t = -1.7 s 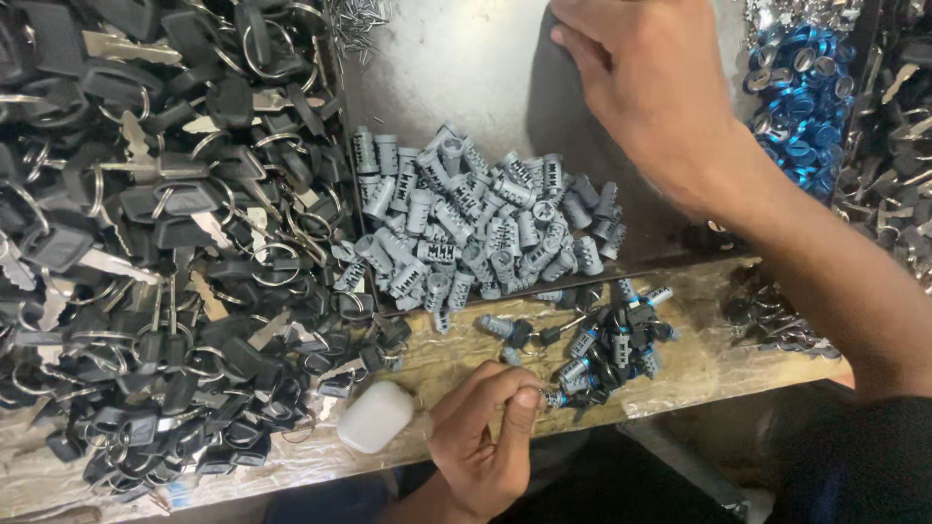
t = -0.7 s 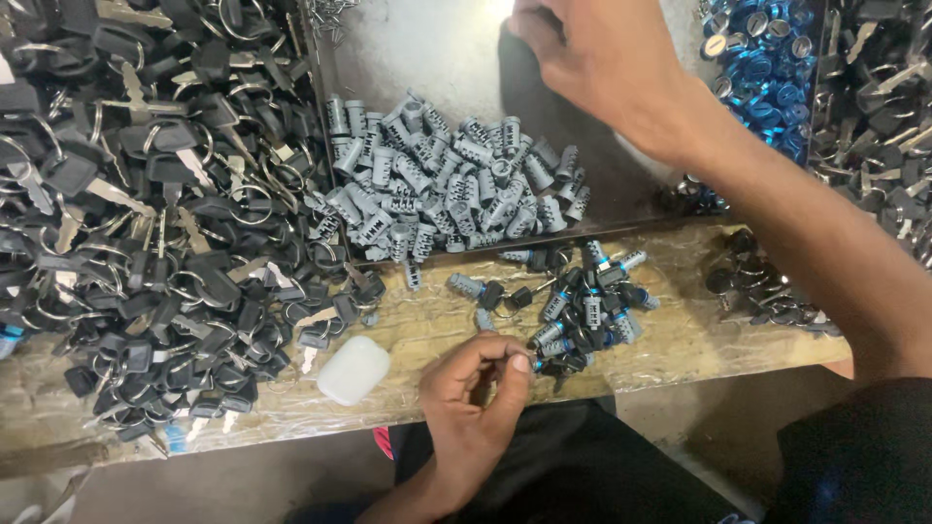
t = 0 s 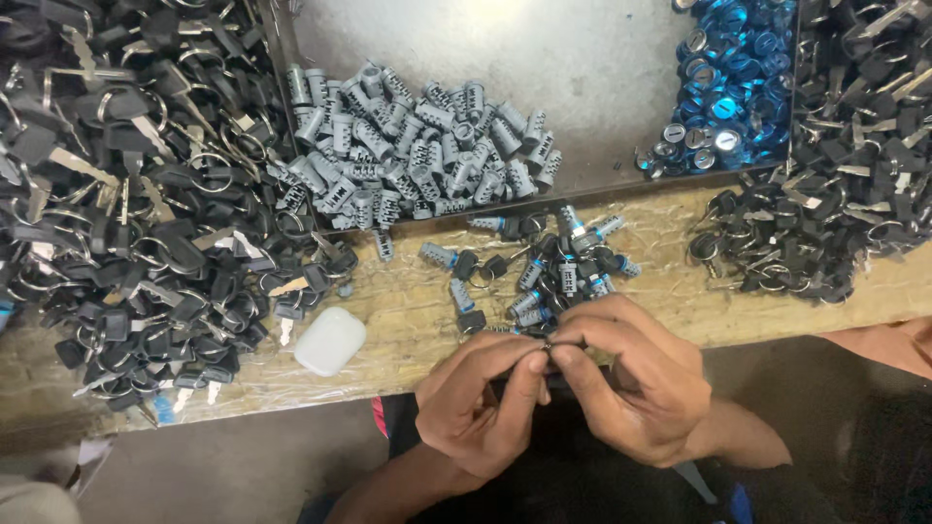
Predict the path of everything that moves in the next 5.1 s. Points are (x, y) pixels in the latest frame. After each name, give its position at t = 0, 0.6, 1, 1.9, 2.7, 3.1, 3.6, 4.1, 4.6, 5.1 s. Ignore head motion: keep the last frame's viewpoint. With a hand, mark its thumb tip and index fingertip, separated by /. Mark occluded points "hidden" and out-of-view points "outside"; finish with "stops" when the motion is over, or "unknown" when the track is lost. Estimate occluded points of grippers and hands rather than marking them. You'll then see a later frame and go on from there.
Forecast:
grey lock cylinder: hidden hidden hidden hidden hidden hidden (522, 198) (583, 331) (560, 347) (552, 361)
left hand: (536, 353)/(537, 342) (520, 348)/(529, 349) (469, 329)/(481, 337) (503, 329)/(508, 335) (511, 327)/(525, 323) (520, 348)/(523, 342) (498, 326)/(504, 328) (540, 324)/(555, 339) (539, 340)/(537, 348) (562, 376)/(539, 349)
right hand: (563, 342)/(569, 326) (543, 345)/(554, 318) (416, 20)/outside (452, 10)/(467, 5) (537, 338)/(557, 337) (560, 352)/(547, 329) (537, 206)/(543, 156) (598, 327)/(607, 302) (574, 357)/(577, 327) (547, 364)/(560, 339)

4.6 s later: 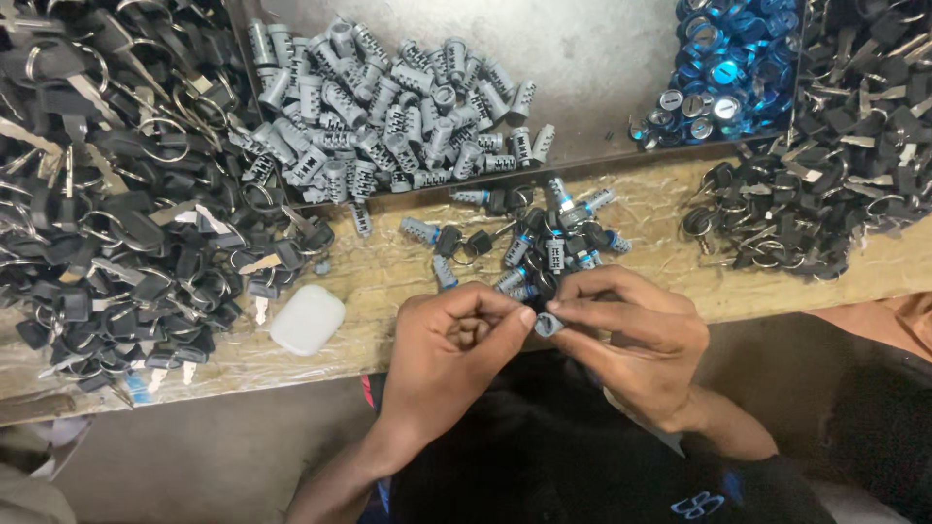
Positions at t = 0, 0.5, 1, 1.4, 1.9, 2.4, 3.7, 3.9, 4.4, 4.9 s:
grey lock cylinder: (548, 325) (538, 339) (482, 325) (488, 332) (528, 356) (523, 392) (501, 341) (511, 345) (530, 341) hidden
blue lock cap: hidden hidden hidden (613, 81) (547, 325) hidden (512, 340) (520, 346) (540, 339) (553, 337)
ring of black keys with lock cylinder: (451, 240) (451, 240) (451, 240) (451, 240) (451, 240) (451, 240) (563, 318) (557, 333) (583, 330) (569, 318)
left hand: (526, 318)/(524, 326) (547, 354)/(524, 327) (481, 326)/(478, 307) (489, 335)/(478, 318) (514, 352)/(516, 338) (537, 385)/(543, 373) (518, 341)/(524, 330) (528, 355)/(535, 336) (542, 359)/(552, 339) (558, 349)/(571, 332)
right hand: (561, 334)/(565, 305) (533, 342)/(546, 317) (659, 167)/(668, 152) (641, 121)/(634, 89) (588, 312)/(575, 287) (524, 391)/(537, 364) (577, 338)/(603, 302) (555, 347)/(577, 334) (593, 355)/(617, 341) (580, 344)/(600, 335)

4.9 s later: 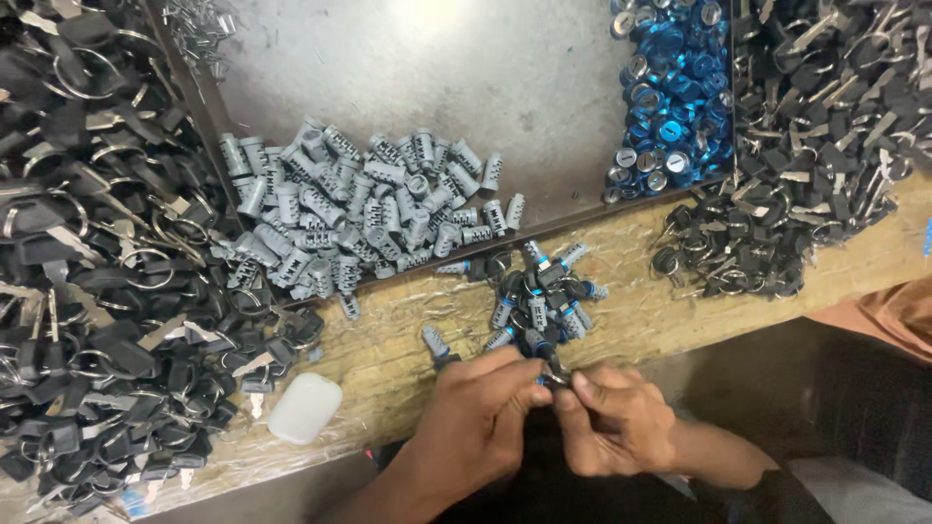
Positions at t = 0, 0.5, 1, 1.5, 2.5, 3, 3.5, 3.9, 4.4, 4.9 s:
ring of black keys with lock cylinder: (555, 367) (476, 272) stops
left hand: (548, 390)/(558, 372) (517, 373)/(500, 356) (513, 349)/(516, 340) (466, 347)/(479, 335) (489, 348)/(494, 352) (509, 358)/(509, 360) (495, 356)/(488, 353) (486, 347)/(490, 349) (479, 338)/(484, 338) (486, 346)/(498, 350)
right hand: (568, 382)/(586, 373) outside (604, 114)/(607, 117) (503, 289)/(479, 267) (530, 275)/(524, 273) (533, 360)/(528, 354) (521, 341)/(516, 331) (602, 1)/outside outside (522, 346)/(529, 327)

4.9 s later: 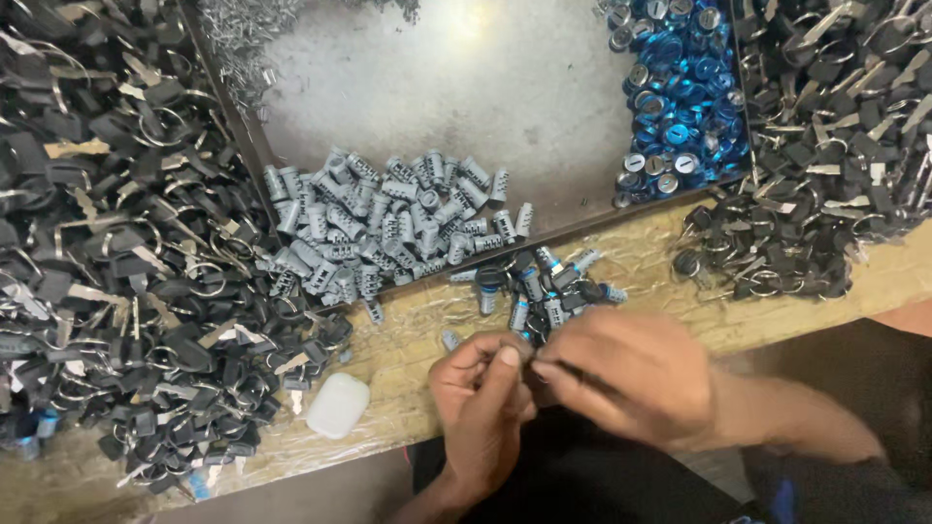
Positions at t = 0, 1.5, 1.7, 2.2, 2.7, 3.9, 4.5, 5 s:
grey lock cylinder: hidden (490, 162) (535, 137) (558, 363) (555, 368) (546, 370) (486, 375) (506, 378)
left hand: (510, 353)/(523, 357) (511, 353)/(515, 350) (508, 349)/(513, 348) (524, 362)/(534, 371) (533, 370)/(536, 376) (539, 375)/(530, 366) (486, 375)/(479, 359) (501, 374)/(490, 363)
right hand: (538, 350)/(543, 331) (492, 184)/(490, 144) (532, 168)/(525, 140) (573, 370)/(564, 337) (567, 371)/(566, 338) (565, 387)/(560, 358) (667, 104)/(677, 88) (621, 147)/(610, 122)

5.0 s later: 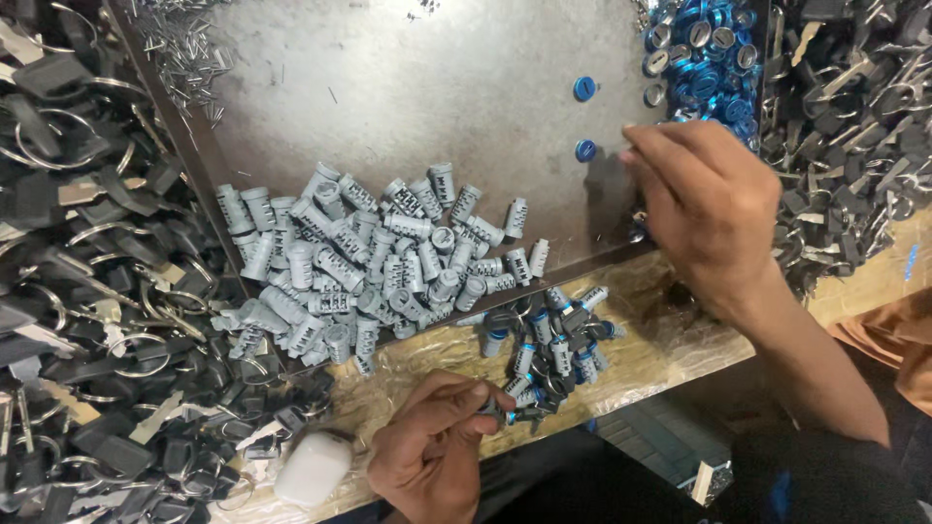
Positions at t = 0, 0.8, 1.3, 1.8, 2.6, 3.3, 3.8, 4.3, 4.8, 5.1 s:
grey lock cylinder: (492, 408) (536, 479) (481, 473) (469, 444) hidden hidden hidden hidden hidden hidden
blue lock cap: (585, 150) (547, 485) (491, 471) (477, 442) (499, 447) (538, 455) hidden hidden hidden hidden
ring of black keys with lock cylinder: hidden (509, 397) (509, 397) (565, 427) (558, 432) (551, 437) hidden hidden hidden hidden
bunch of assembled locks with keys: (550, 349) (550, 349) (550, 349) (550, 349) (550, 349) (550, 349) (550, 349) (494, 308) (466, 346) (467, 185)
left hand: (484, 401)/(476, 393) (551, 478)/(541, 462) (491, 464)/(486, 448) (478, 444)/(471, 422) (494, 447)/(503, 419) (515, 428)/(502, 464) (425, 425)/(391, 371) (484, 361)/(450, 292) (470, 380)/(443, 296) unknown
right hand: (619, 166)/(616, 142) (557, 505)/(564, 465) (544, 450)/(545, 450) (594, 437)/(585, 410) (534, 457)/(526, 438) (542, 453)/(554, 433) (601, 337)/(606, 311) (532, 310)/(520, 261) (517, 345)/(485, 314) unknown

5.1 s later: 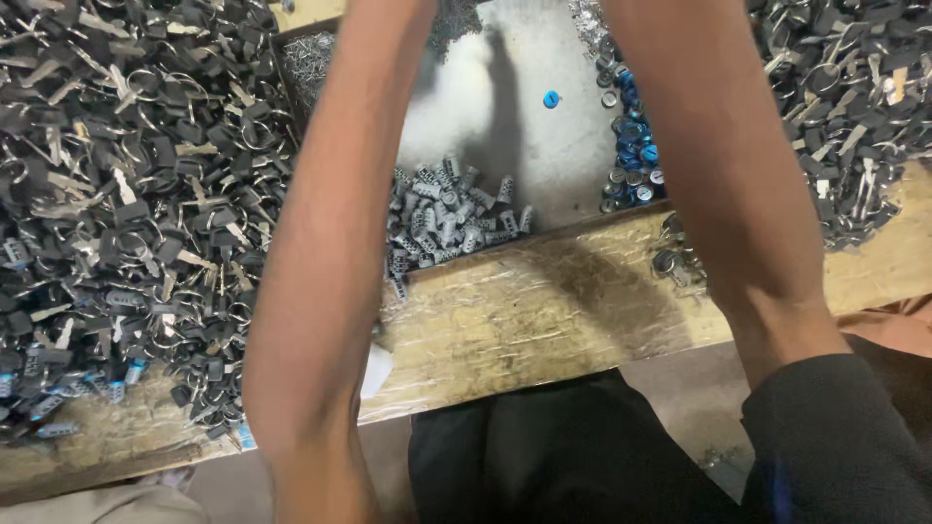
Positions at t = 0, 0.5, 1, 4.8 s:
bunch of assembled locks with keys: (485, 184) outside hidden hidden

